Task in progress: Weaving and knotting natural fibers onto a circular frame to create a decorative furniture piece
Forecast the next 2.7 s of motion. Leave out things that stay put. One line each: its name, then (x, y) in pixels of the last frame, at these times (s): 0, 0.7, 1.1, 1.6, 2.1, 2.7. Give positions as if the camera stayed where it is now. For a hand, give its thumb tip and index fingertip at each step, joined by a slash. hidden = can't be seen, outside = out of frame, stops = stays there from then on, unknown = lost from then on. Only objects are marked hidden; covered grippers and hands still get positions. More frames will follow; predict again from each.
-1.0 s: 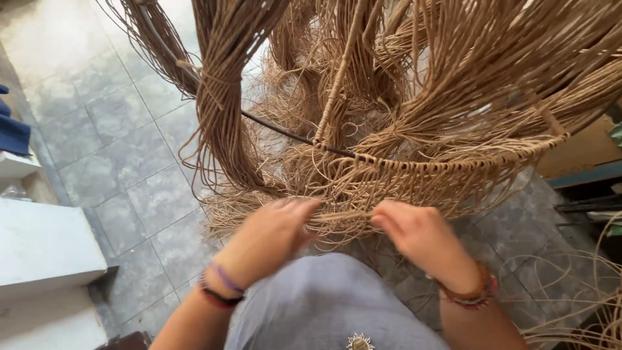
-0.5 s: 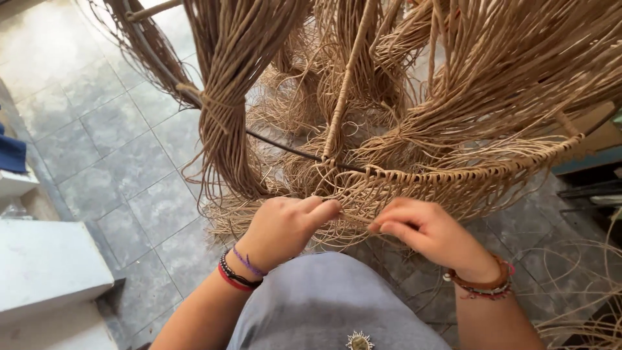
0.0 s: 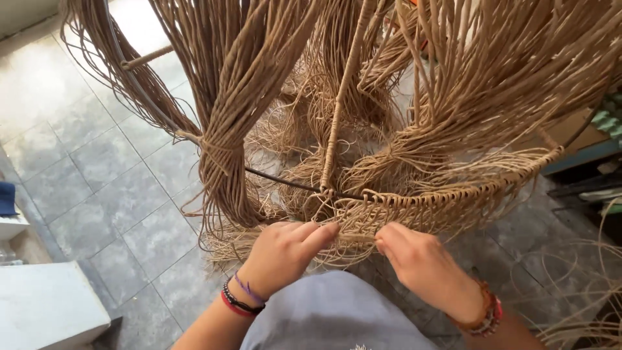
tan fiber cord: (357, 237) (347, 195) (346, 200) (345, 207) (351, 225) (351, 217)
left hand: (328, 243)/(336, 232) (343, 228)/(347, 195) (346, 212)/(348, 193) (350, 215)/(347, 195) (345, 266)/(336, 265) (348, 209)/(340, 210)
right hand: (379, 247)/(383, 250) (367, 184)/(357, 171) (355, 195)/(344, 182) (350, 192)/(348, 186) (355, 247)/(343, 227) (356, 230)/(357, 222)

